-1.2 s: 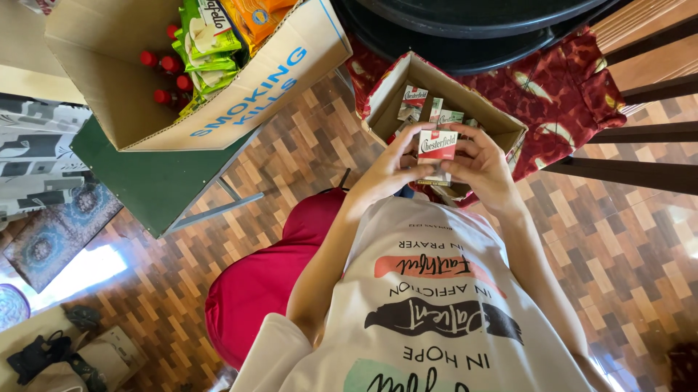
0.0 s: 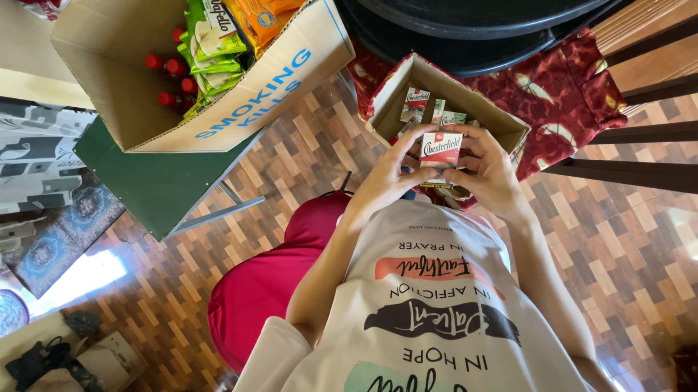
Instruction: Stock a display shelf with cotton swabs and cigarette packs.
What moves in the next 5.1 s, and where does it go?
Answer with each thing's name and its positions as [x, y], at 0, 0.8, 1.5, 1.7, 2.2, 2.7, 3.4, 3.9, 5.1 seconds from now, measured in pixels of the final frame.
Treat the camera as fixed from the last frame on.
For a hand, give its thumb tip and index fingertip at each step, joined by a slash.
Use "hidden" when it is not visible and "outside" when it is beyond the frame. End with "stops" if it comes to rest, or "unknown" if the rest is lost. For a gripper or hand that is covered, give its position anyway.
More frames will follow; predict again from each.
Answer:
red and white Chesterfield cigarette pack: [440, 158] [446, 96] [459, 23] outside outside hidden hidden hidden hidden
left hand: [438, 174]/[436, 125] [440, 120]/[437, 51] [445, 68]/outside [440, 46]/outside unknown
right hand: [445, 172]/[452, 128] [455, 118]/[470, 53] [469, 63]/outside [475, 37]/outside unknown

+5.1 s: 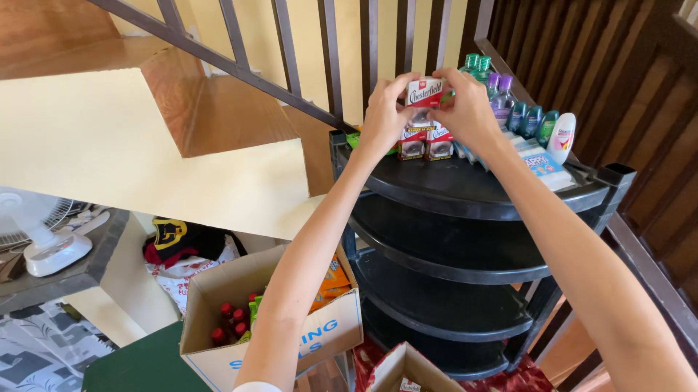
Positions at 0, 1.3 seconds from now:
red and white Chesterfield cigarette pack: [423, 101] [423, 137]
left hand: [417, 111]/[418, 74] [416, 145]/[419, 114]
right hand: [430, 116]/[436, 74] [428, 147]/[429, 116]

